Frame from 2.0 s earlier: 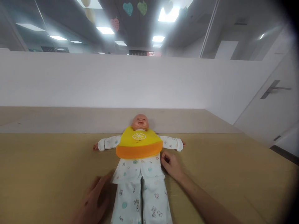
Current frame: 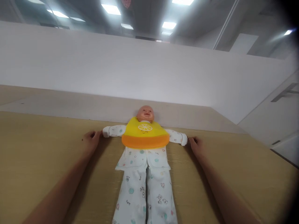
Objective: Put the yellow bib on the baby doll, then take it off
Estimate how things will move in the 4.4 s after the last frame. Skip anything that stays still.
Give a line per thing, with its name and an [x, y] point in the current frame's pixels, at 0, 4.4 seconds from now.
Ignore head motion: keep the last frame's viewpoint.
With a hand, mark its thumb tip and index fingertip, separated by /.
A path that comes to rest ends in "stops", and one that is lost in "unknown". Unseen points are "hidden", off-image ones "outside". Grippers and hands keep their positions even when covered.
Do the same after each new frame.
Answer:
left hand: [101, 132]/[100, 138] [120, 140]/[125, 132]

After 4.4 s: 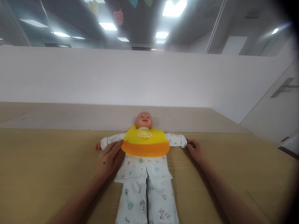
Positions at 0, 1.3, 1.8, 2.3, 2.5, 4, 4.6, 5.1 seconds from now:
baby doll in white pajamas: [145, 161] [145, 161] [145, 161] [145, 161] [145, 161] [145, 161] [147, 162] [148, 170]
yellow bib with orange pocket: [145, 141] [145, 141] [145, 141] [145, 141] [145, 141] [145, 141] [146, 141] [147, 146]
left hand: [119, 150]/[123, 141] [117, 150]/[120, 148] [121, 157]/[123, 158] [123, 157]/[123, 159] [122, 157]/[123, 160] [117, 128]/[118, 130] [134, 117]/[138, 123] [136, 115]/[141, 117]
right hand: [188, 144]/[185, 143] [188, 143]/[187, 143] [170, 159]/[168, 161] [167, 153]/[168, 156] [168, 154]/[168, 157] [170, 128]/[170, 128] [155, 119]/[152, 124] [156, 119]/[153, 120]

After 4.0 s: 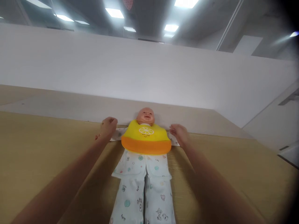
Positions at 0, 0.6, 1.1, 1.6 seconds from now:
baby doll in white pajamas: [145, 159] [145, 159] [147, 168] [148, 196]
yellow bib with orange pocket: [146, 137] [146, 138] [147, 143] [148, 181]
left hand: [117, 122]/[118, 124] [136, 112]/[139, 118] [138, 110]/[144, 112] [135, 128]/[142, 127]
right hand: [172, 126]/[172, 127] [157, 116]/[153, 120] [159, 116]/[155, 117] [165, 135]/[161, 130]

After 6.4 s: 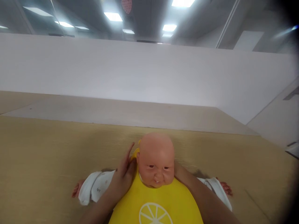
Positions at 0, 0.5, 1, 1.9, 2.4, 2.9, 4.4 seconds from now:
left hand: [136, 158]/[132, 144] [135, 157]/[133, 146] [136, 159]/[137, 149] [136, 160]/[138, 150] [137, 162]/[137, 151] [137, 162]/[138, 151] [136, 167]/[139, 160]

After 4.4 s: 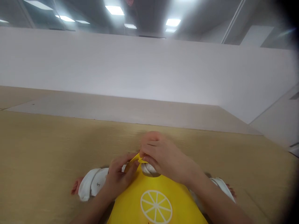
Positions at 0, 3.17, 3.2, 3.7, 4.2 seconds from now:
baby doll in white pajamas: [153, 193] [155, 213] [155, 213] [161, 206] [159, 182]
yellow bib with orange pocket: [156, 203] [261, 186] stops
right hand: [145, 159]/[146, 161] [167, 164]/[164, 159] [167, 164]/[164, 159] [172, 147]/[169, 145] [168, 123]/[161, 124]

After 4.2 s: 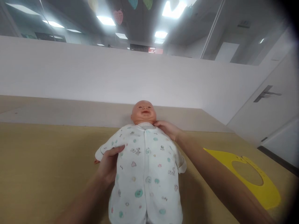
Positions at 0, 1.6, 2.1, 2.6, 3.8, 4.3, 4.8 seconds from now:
baby doll in white pajamas: [145, 174] [143, 143] [143, 144] [143, 145] stops
left hand: [127, 148]/[134, 143] [132, 130]/[135, 129] [132, 131]/[134, 131] [132, 132]/[135, 132] [129, 132]/[131, 131] [132, 138]/[135, 139] [125, 150]/[126, 142]

